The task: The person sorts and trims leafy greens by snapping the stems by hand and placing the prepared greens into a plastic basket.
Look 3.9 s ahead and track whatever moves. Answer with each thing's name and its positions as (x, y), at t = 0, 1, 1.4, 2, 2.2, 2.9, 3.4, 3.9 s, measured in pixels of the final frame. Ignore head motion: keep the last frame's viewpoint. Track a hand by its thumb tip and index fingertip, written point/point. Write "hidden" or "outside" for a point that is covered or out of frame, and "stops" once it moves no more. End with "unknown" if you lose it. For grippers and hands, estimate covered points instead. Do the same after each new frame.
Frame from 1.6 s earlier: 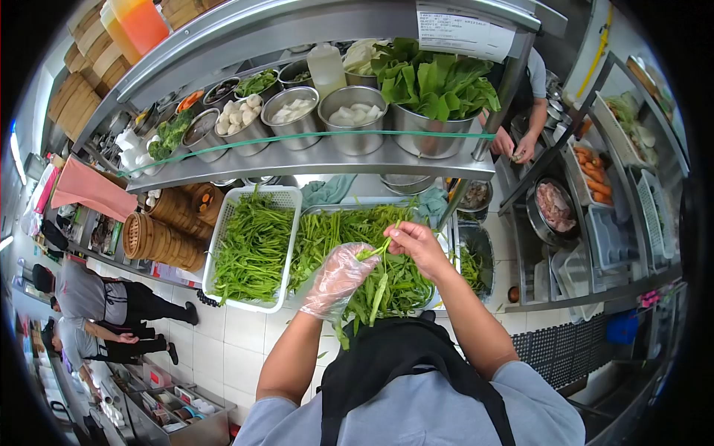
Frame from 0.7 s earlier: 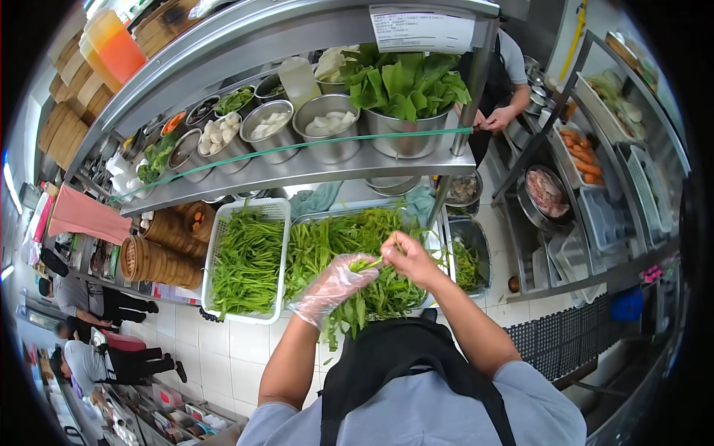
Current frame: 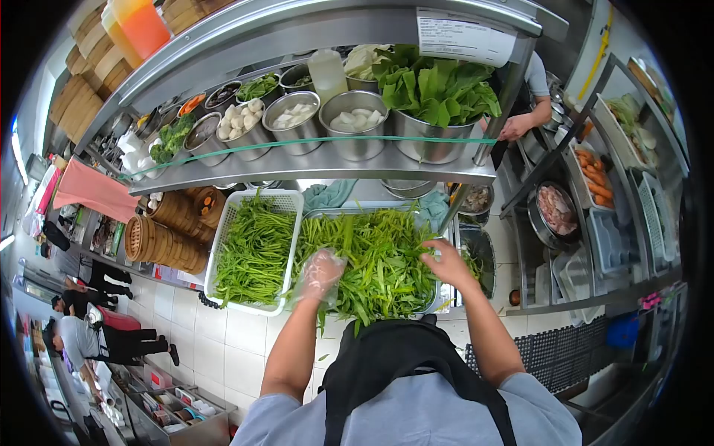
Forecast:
leafy green stem: hidden (380, 251) (390, 244) (422, 236) (426, 231) (410, 248) (407, 234) hidden
left hand: (344, 258)/(331, 254) (341, 274)/(332, 253) (375, 262)/(366, 252) (409, 258)/(395, 257) (418, 249)/(403, 254) (395, 267)/(380, 265) (398, 240)/(392, 244) (390, 259)/(378, 247)
right hand: (424, 257)/(425, 244) (415, 218)/(409, 216) (408, 224)/(401, 224) (423, 234)/(416, 230) (411, 246)/(408, 249) (434, 220)/(435, 221) (422, 230)/(426, 234) (482, 241)/(486, 237)

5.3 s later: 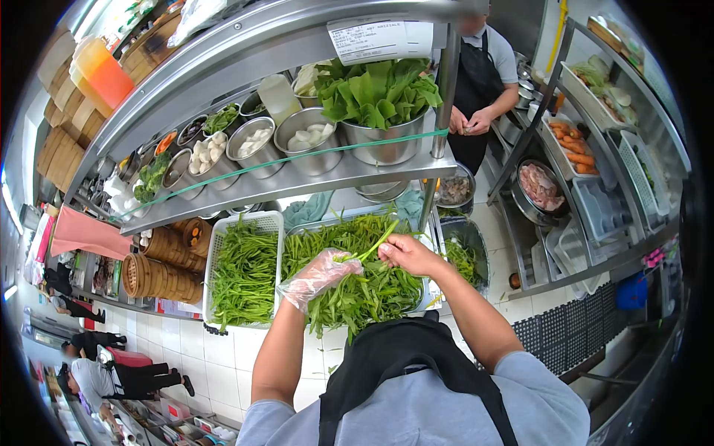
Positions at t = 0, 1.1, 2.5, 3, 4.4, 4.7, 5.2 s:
leafy green stem: (375, 246) (365, 252) (178, 258) hidden hidden hidden hidden
left hand: (359, 268)/(350, 265) (361, 264)/(352, 259) (181, 252)/(179, 251) (256, 277)/(249, 263) (216, 267)/(217, 266) (227, 262)/(229, 258) (214, 252)/(217, 250)
right hand: (381, 249)/(374, 250) (375, 240)/(369, 242) (413, 231)/(410, 233) (464, 236)/(471, 226) (249, 251)/(251, 247) (256, 245)/(258, 245) (247, 244)/(242, 238)

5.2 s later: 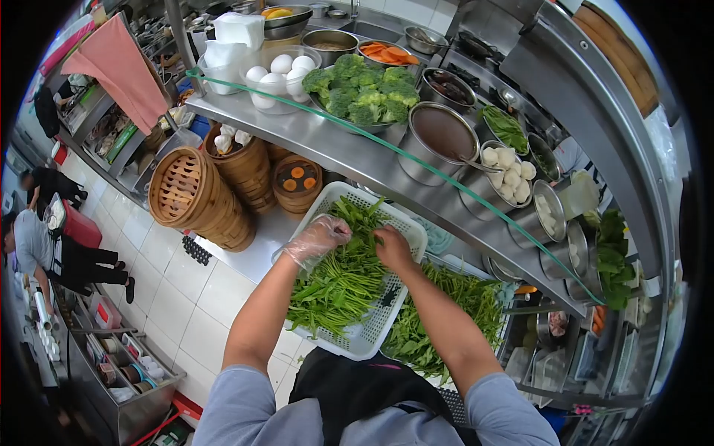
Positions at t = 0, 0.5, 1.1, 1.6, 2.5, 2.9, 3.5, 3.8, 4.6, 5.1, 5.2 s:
handful of leafy green stems: hidden hidden (372, 222) (371, 224) (391, 234) (376, 235) (377, 236) (380, 230) (389, 225) (390, 221) (384, 223)
left hand: (348, 238)/(348, 235) (354, 246)/(355, 242) (363, 235)/(360, 226) (367, 243)/(367, 237) (314, 237)/(320, 238) (372, 246)/(368, 250) (354, 237)/(360, 220) (361, 241)/(362, 233) (350, 223)/(347, 222) (340, 236)/(343, 245) (341, 236)/(344, 247)
right hand: (378, 244)/(375, 233) (383, 230)/(381, 223) (376, 228)/(375, 217) (373, 230)/(372, 224) (390, 229)/(387, 223) (376, 235)/(374, 228) (383, 243)/(378, 236) (386, 238)/(381, 238) (395, 231)/(388, 236) (384, 222)/(394, 220) (378, 235)/(392, 226)

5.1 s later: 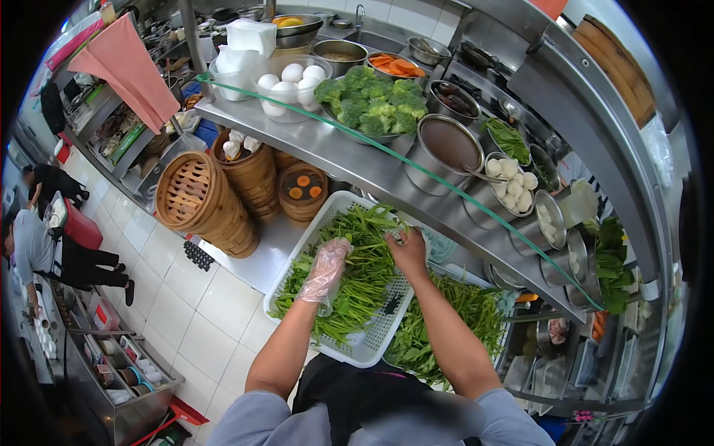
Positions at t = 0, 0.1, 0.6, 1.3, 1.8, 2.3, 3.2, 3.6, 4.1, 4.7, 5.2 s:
handful of leafy green stems: (395, 230) (389, 232) (368, 252) (379, 249) (379, 253) (395, 250) (387, 276) (405, 277) (412, 265) (396, 241) (392, 238)
left hand: (346, 244)/(348, 253) (347, 244)/(349, 255) (340, 237)/(347, 246) (363, 264)/(359, 273) (357, 265)/(358, 274) (364, 263)/(368, 267) (385, 304)/(391, 292) (396, 273)/(396, 256) (354, 241)/(354, 239) (360, 237)/(355, 236) (366, 249)/(360, 248)
right hand: (389, 230)/(398, 229) (383, 243)/(396, 235) (360, 274)/(372, 262) (366, 265)/(380, 259) (365, 268)/(379, 266) (385, 266)/(396, 264) (389, 273)/(378, 276) (409, 268)/(410, 273) (416, 264)/(412, 260) (385, 247)/(382, 244) (383, 239)/(381, 242)

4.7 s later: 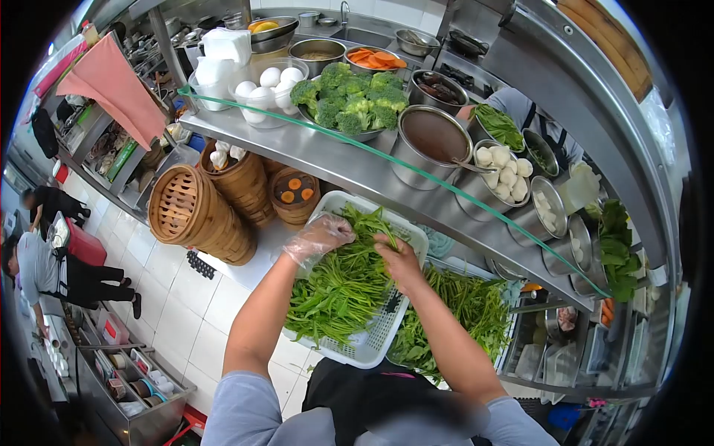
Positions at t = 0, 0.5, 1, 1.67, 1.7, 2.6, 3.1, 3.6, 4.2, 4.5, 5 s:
handful of leafy green stems: (389, 239) (387, 236) (397, 253) (442, 255) (445, 259) (467, 316) (411, 299) (385, 310) (409, 324) (473, 355) (548, 371)
left hand: (352, 237)/(348, 236) (359, 250)/(354, 249) (369, 269)/(367, 269) (341, 261)/(348, 249) (337, 260)/(343, 249) (356, 307)/(348, 302) (364, 297)/(362, 298) (373, 304)/(375, 300) (363, 288)/(368, 283) (399, 256)/(393, 254) (388, 248)/(378, 245)
right hand: (379, 246)/(376, 243) (377, 238)/(376, 241) (391, 254)/(388, 256) (442, 259)/(434, 263) (447, 264)/(438, 268) (468, 317)/(463, 323) (409, 287)/(409, 294) (377, 287)/(374, 302) (404, 313)/(406, 324) (477, 348)/(476, 358) (551, 373)/(547, 380)

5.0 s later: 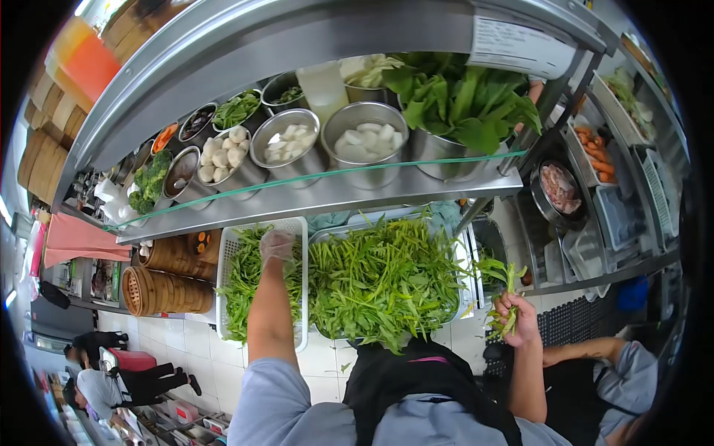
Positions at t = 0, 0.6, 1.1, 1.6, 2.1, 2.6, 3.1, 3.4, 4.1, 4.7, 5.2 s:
handful of leafy green stems: (504, 292) (413, 288) (468, 264) hidden hidden hidden hidden hidden hidden hidden hidden
left hand: (290, 242)/(282, 244) (360, 282)/(360, 278) (431, 308)/(437, 283) (430, 275)/(427, 263) (401, 289)/(387, 267) (336, 282)/(332, 260) (341, 308)/(357, 285) (359, 340)/(378, 331) (350, 371)/(369, 363) (361, 361)/(379, 354) (363, 353)/(378, 346)
right hand: (512, 294)/(510, 305) (410, 275)/(412, 289) (478, 257)/(473, 280) (493, 248)/(501, 241) (451, 255)/(455, 244) (434, 401)/(430, 403) outside outside outside outside outside

